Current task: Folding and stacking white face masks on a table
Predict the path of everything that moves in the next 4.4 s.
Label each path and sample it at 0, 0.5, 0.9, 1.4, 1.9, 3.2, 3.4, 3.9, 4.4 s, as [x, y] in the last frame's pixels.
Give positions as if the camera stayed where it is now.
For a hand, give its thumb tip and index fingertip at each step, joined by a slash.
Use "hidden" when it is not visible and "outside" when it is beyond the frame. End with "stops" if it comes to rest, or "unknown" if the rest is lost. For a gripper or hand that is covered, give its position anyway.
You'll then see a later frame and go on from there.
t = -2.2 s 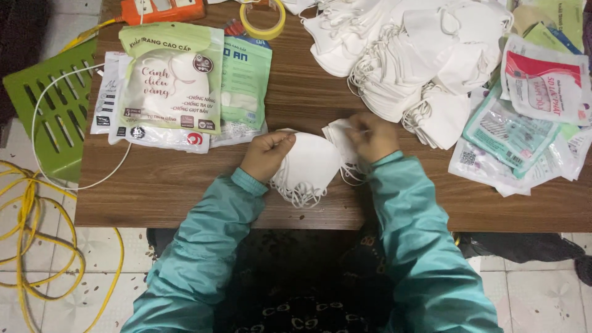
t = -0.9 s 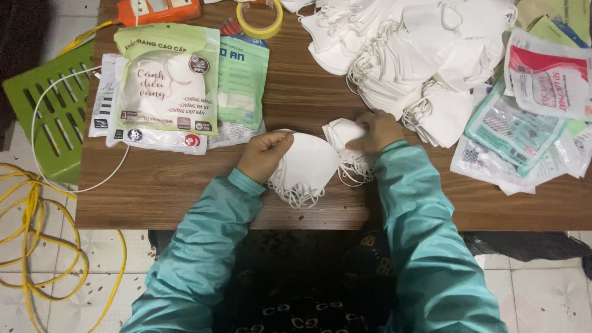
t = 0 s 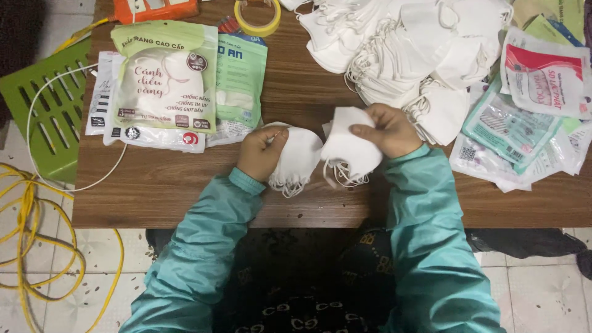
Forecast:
thin stack of white face masks: [296, 154] [303, 162] [304, 162] [304, 163] [300, 159] [306, 159] [306, 157] [304, 151] [304, 148]
white folded face mask: [352, 142] [315, 161] hidden hidden hidden hidden hidden hidden hidden
white folded face mask: hidden hidden [348, 140] [347, 138] [355, 128] hidden hidden hidden hidden
left hand: [287, 129]/[292, 130] [296, 131]/[303, 135] [298, 138]/[300, 135] [298, 138]/[299, 135] [289, 140]/[295, 122] [294, 140]/[296, 136] [292, 138]/[294, 135] [286, 128]/[294, 125] [287, 127]/[294, 123]
right hand: [348, 130]/[355, 122] [309, 149]/[315, 143] [348, 129]/[352, 115] [348, 142]/[359, 114] [367, 108]/[372, 101] [345, 143]/[354, 117] [343, 143]/[351, 117] [346, 140]/[352, 119] [358, 120]/[360, 110]

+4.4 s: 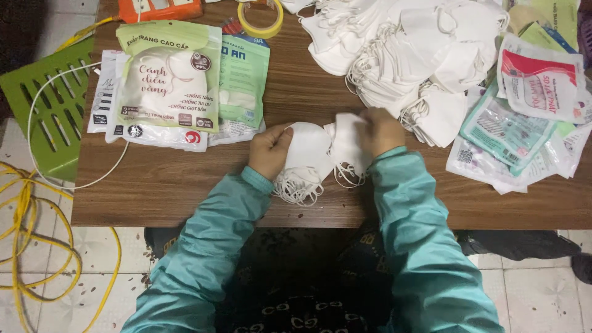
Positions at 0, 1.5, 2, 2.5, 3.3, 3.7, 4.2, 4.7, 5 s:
white folded face mask: hidden [346, 143] [350, 140] [330, 153] hidden hidden hidden hidden hidden
white folded face mask: hidden hidden hidden hidden [347, 145] [350, 145] [355, 135] [356, 129] [324, 147]
left hand: [290, 129]/[296, 125] [289, 127]/[298, 126] [289, 127]/[297, 126] [295, 127]/[302, 126] [300, 136]/[304, 129] [300, 136]/[302, 128] [295, 134]/[298, 128] [288, 127]/[291, 123] [293, 125]/[295, 120]
right hand: [359, 123]/[361, 113] [351, 146]/[359, 120] [359, 125]/[362, 117] [334, 137]/[337, 128] [346, 131]/[351, 122] [352, 143]/[364, 130] [370, 122]/[375, 118] [371, 113]/[374, 108] [336, 127]/[338, 123]

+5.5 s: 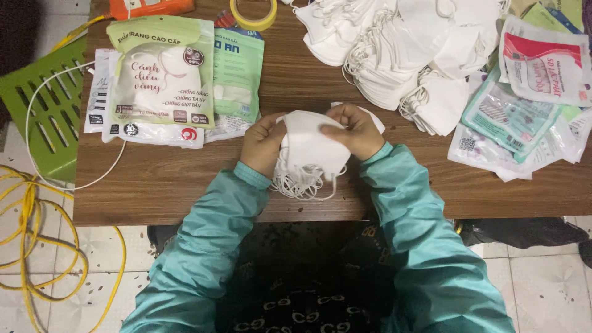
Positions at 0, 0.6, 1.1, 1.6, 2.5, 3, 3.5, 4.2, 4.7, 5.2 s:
thin stack of white face masks: [307, 144] [305, 137] [307, 137] [311, 146] [306, 148] [317, 155] [309, 134] [301, 135] stops
white folded face mask: [367, 118] [367, 118] [367, 118] [367, 118] [365, 119] [329, 157] hidden hidden hidden hidden
left hand: [285, 118]/[287, 115] [266, 115]/[275, 111] [273, 118]/[271, 102] [298, 126]/[296, 118] [283, 126]/[288, 122] [301, 128]/[310, 126] [278, 115]/[288, 111] [272, 115]/[282, 112] stops
right hand: [321, 129]/[326, 116] [324, 130]/[329, 119] [327, 130]/[331, 118] [324, 129]/[326, 120] [365, 115]/[372, 113] [333, 148]/[337, 144] [344, 181]/[350, 174] [371, 154]/[367, 145] [383, 159]/[387, 156] [367, 212]/[343, 203]

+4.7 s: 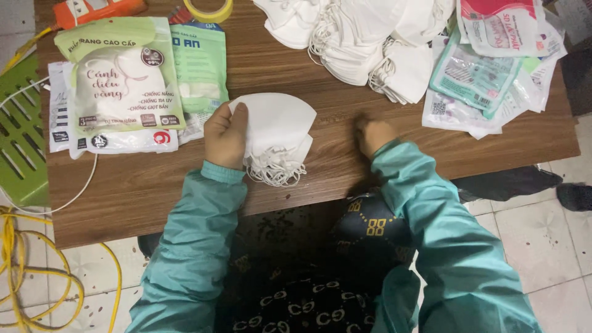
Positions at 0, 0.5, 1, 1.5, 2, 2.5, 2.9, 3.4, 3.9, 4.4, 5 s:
thin stack of white face masks: [272, 121] [273, 122] [273, 122] [271, 120] [243, 107] [221, 96] [232, 105] [255, 114] [258, 115] [271, 126] [273, 129]
thick stack of white face masks: [279, 160] [279, 160] [279, 160] [279, 160] [279, 160] [269, 155] [319, 101] [333, 88] [316, 71] stops
left hand: [240, 104]/[251, 101] [239, 104]/[249, 101] [239, 108]/[247, 104] [241, 105]/[249, 102] [206, 96]/[213, 91] [180, 90]/[182, 81] [197, 94]/[201, 87] [226, 100]/[231, 93] [240, 99]/[248, 95] [250, 104]/[259, 98] [240, 100]/[255, 100]
right hand: [360, 135]/[363, 131] [351, 187]/[326, 183] [413, 166]/[415, 169] [368, 156]/[367, 150] [274, 163]/[280, 139] [269, 156]/[271, 116] [328, 103]/[328, 72] [341, 87]/[340, 69] [295, 114]/[297, 103] [286, 114]/[288, 105] [287, 116]/[290, 107]

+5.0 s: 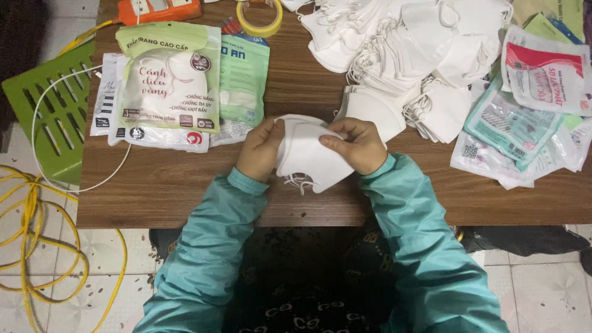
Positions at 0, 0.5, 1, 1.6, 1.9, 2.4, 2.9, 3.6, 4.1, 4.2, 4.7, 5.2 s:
thin stack of white face masks: [305, 150] [309, 154] [309, 158] [303, 148] [302, 146] [301, 145] [293, 138] [310, 150] [302, 146] stops
white folded face mask: hidden hidden hidden hidden [366, 113] [364, 115] [338, 138] [314, 151] hidden hidden hidden hidden
white folded face mask: hidden hidden hidden hidden hidden hidden hidden hidden hidden [365, 115] [364, 114] [321, 148]
left hand: [279, 118]/[293, 120] [294, 128]/[302, 127] [298, 131]/[307, 132] [287, 125]/[296, 125] [287, 124]/[295, 124] [284, 122]/[292, 122] [280, 117]/[290, 118] [294, 126]/[303, 125] [289, 125]/[297, 124] stops
right hand: [320, 140]/[325, 131] [316, 141]/[322, 132] [311, 142]/[315, 131] [363, 128]/[376, 101] [361, 129]/[377, 97] [374, 110]/[373, 107] [350, 111]/[350, 106] [333, 120]/[332, 113] [364, 125]/[373, 104] [364, 126]/[372, 103] [362, 118]/[368, 108] [321, 142]/[326, 123]

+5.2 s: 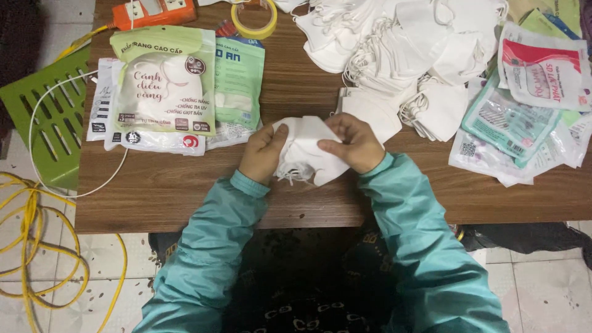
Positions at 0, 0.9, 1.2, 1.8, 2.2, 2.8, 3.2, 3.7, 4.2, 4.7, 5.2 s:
thin stack of white face masks: [295, 148] [304, 155] [304, 157] [299, 150] [300, 149] [300, 150] [301, 150] [300, 149] [296, 145] [290, 141] [303, 150]
white folded face mask: [318, 150] [309, 160] [308, 162] hidden hidden hidden hidden hidden hidden hidden hidden
white folded face mask: hidden hidden hidden hidden hidden hidden [364, 114] [363, 113] [361, 113] [338, 136] [314, 152]
left hand: [285, 124]/[295, 126] [285, 125]/[299, 135] [300, 135]/[303, 133] [289, 129]/[293, 122] [289, 130]/[294, 123] [290, 130]/[294, 124] [290, 129]/[294, 124] [289, 128]/[295, 123] [284, 127]/[290, 120] [281, 122]/[287, 118] [293, 126]/[300, 126]
right hand: [318, 144]/[323, 125] [306, 156]/[311, 138] [304, 157]/[309, 140] [356, 123]/[363, 105] [363, 128]/[378, 96] [365, 129]/[384, 96] [365, 128]/[385, 97] [371, 120]/[378, 105] [378, 102]/[379, 89] [349, 114]/[352, 106] [321, 128]/[324, 121]

